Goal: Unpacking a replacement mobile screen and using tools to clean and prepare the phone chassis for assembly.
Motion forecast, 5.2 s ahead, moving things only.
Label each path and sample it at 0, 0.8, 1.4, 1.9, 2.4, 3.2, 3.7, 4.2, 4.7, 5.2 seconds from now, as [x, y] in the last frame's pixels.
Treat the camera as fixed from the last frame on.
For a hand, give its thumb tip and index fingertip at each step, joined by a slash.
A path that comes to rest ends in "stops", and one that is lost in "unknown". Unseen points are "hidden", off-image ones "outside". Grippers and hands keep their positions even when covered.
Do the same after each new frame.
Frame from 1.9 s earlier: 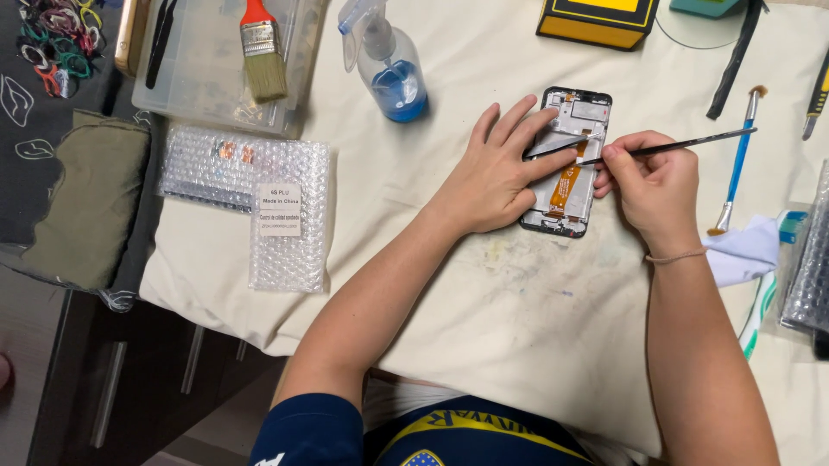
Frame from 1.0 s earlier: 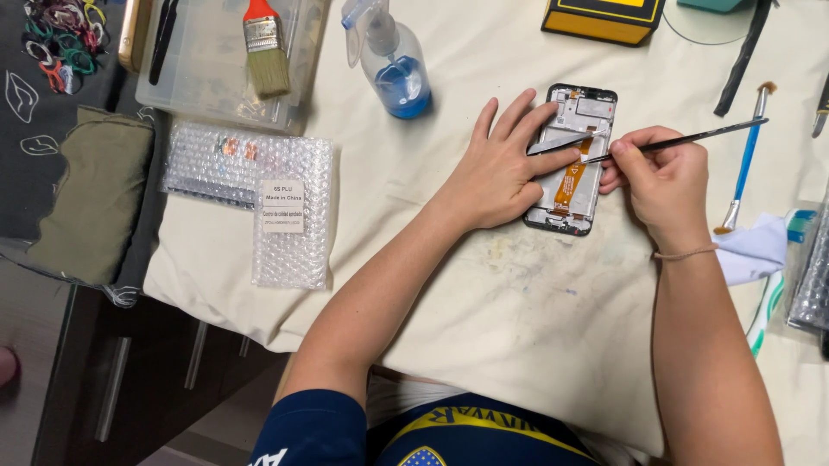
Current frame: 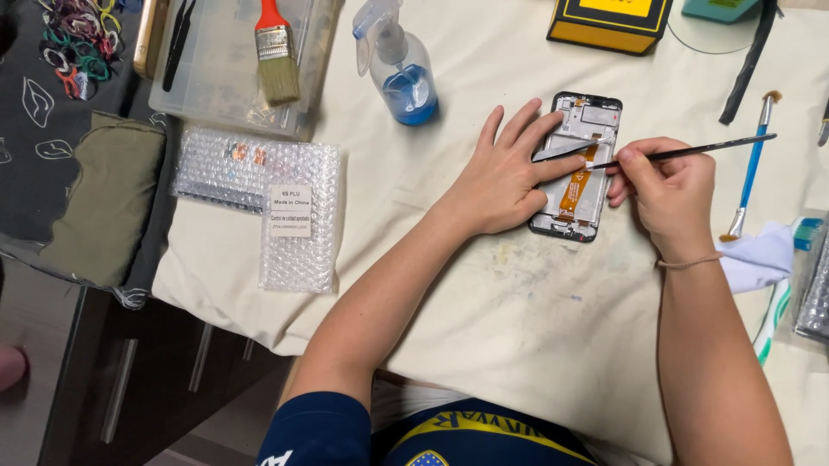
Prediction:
long black tweezers: [681, 151] [673, 155] [679, 154] [684, 154] [685, 155] [681, 154] [676, 155] [682, 151] [681, 152] [701, 159]
left hand: [540, 191]/[584, 159] [539, 191]/[584, 160] [539, 191]/[586, 161] [537, 191]/[585, 161] [544, 193]/[583, 162] [543, 193]/[584, 160] [544, 193]/[582, 160] [543, 193]/[583, 160] [542, 195]/[583, 160] [534, 164]/[545, 149]
right hand: [624, 146]/[618, 158] [612, 154]/[612, 161] [620, 150]/[618, 159] [625, 148]/[621, 159] [627, 146]/[622, 157] [623, 147]/[619, 159] [614, 151]/[614, 158] [624, 146]/[620, 157] [626, 146]/[622, 157] [651, 142]/[648, 156]

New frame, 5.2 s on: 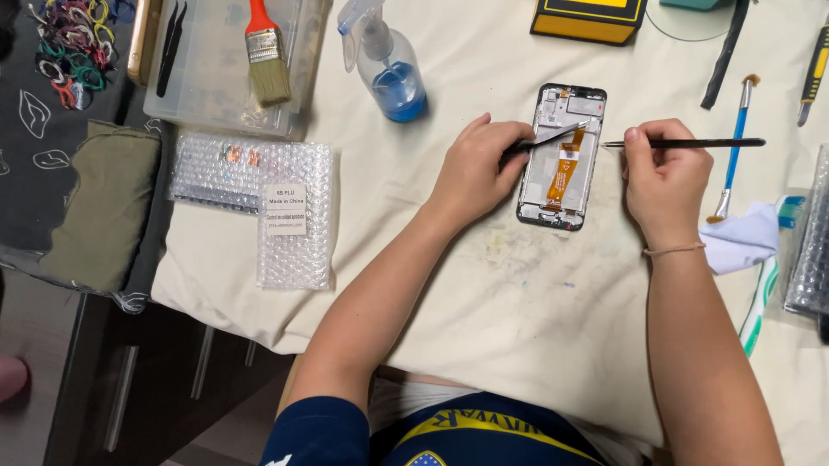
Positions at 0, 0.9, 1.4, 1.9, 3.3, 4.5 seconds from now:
long black tweezers: [684, 144] [690, 206] [630, 220] [607, 217] [614, 221] [616, 225]
dark tweezers with white tips: [541, 141] [533, 179] [544, 201] [541, 202] [542, 206] [537, 199]
left hand: [522, 155]/[532, 140] [521, 188]/[531, 177] [532, 200]/[551, 176] [527, 198]/[529, 203] [526, 200]/[531, 207] [517, 193]/[542, 182]
right hand: [635, 130]/[633, 143] [702, 208]/[706, 160] [640, 221]/[620, 210] [609, 219]/[604, 211] [602, 217]/[593, 213] [604, 220]/[597, 215]

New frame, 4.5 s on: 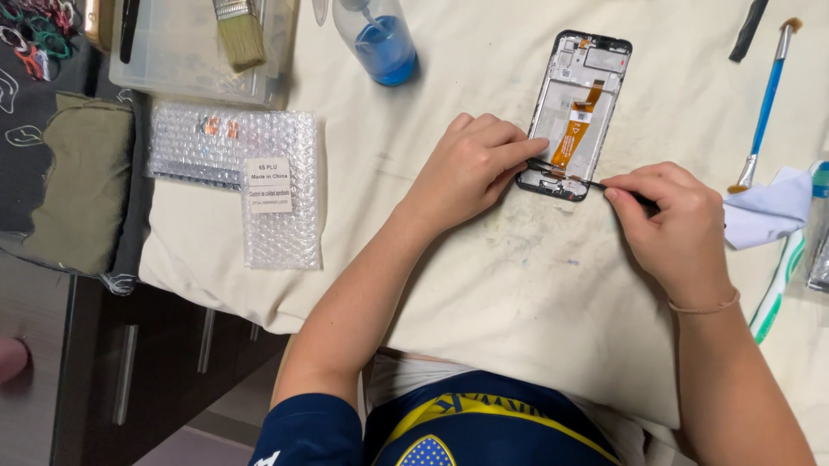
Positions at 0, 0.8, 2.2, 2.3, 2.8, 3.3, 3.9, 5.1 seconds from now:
long black tweezers: [627, 193] [636, 187] [723, 165] [714, 163] [695, 155] [682, 159] [680, 163] [684, 166]
dark tweezers with white tips: [540, 166] [530, 165] [498, 142] stops
left hand: [518, 160]/[545, 146] [527, 164]/[557, 168] [537, 204]/[558, 158] [534, 209]/[557, 159] stops
right hand: [613, 188]/[606, 182] [621, 181]/[616, 174] [649, 138]/[629, 135] [637, 139]/[619, 141] [615, 155]/[625, 160] [611, 159]/[621, 163] stops

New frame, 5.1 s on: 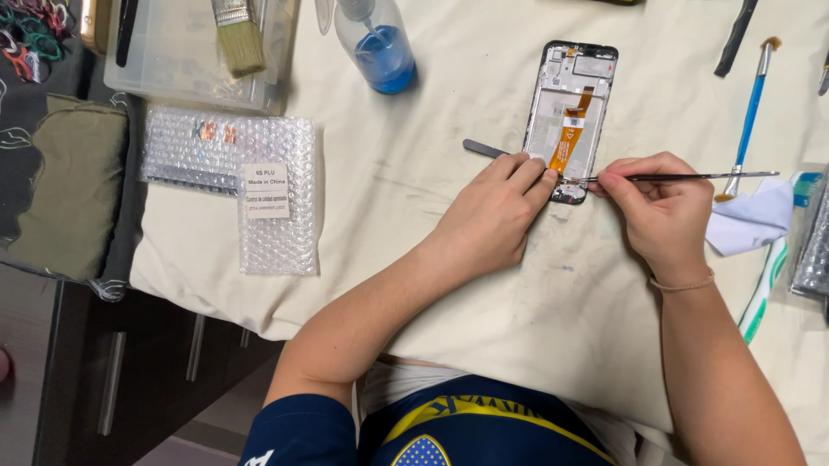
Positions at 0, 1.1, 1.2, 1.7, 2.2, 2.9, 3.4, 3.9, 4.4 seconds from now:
long black tweezers: [674, 177] [672, 171] [679, 170] [669, 173] [712, 170] [676, 170] [669, 173] stops
right hand: [603, 173]/[615, 178] [602, 167]/[612, 176] [609, 163]/[616, 173] [601, 169]/[610, 175] [641, 154]/[643, 163] [609, 163]/[617, 170] [601, 166]/[609, 173] stops

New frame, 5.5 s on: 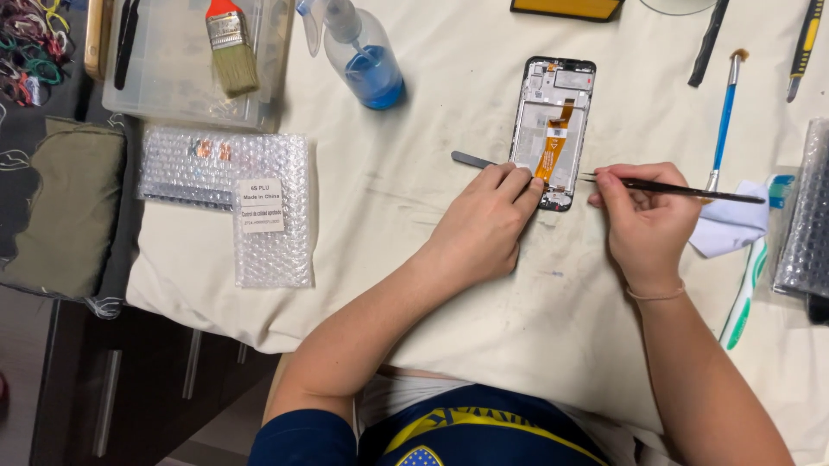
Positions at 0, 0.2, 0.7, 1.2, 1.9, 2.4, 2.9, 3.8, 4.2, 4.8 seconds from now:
phone chassis with orange flex cable: [552, 133] [551, 133] [552, 132] [552, 136] [547, 136] [532, 174] [548, 221] [557, 231] stops
long black tweezers: [674, 189] [650, 186] [664, 186] [684, 189] [545, 222] [557, 266] [687, 194] [632, 192] [607, 181] [599, 192]
dark tweezers with white tips: [482, 163] [482, 163] [482, 163] [467, 142] [397, 146] stops
left hand: [511, 228]/[538, 182] [511, 229]/[538, 179] [512, 229]/[538, 181] [508, 180]/[516, 185] [466, 162]/[491, 126] [512, 149]/[504, 156] [520, 204]/[528, 170] [541, 187]/[561, 150] stops
right hand: [604, 170]/[613, 173] [584, 178]/[592, 183] [597, 171]/[596, 182] [624, 161]/[626, 165] [515, 203]/[529, 198] [512, 245]/[542, 259] [677, 219]/[701, 160] [607, 192]/[634, 161] [615, 183]/[602, 160] [602, 191]/[600, 181]

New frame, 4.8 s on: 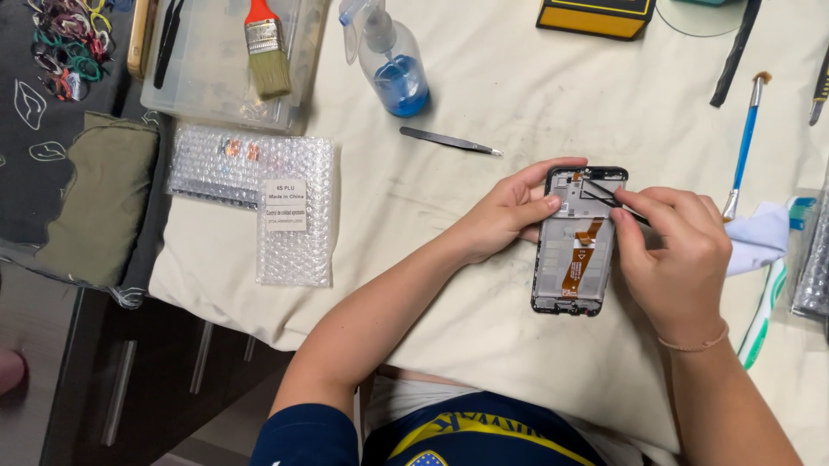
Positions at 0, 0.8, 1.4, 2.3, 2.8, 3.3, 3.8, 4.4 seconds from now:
long black tweezers: [619, 205] [601, 198] stops
left hand: [562, 197]/[583, 164] [564, 200]/[587, 168] [559, 197]/[580, 164] [560, 198]/[578, 191] stops

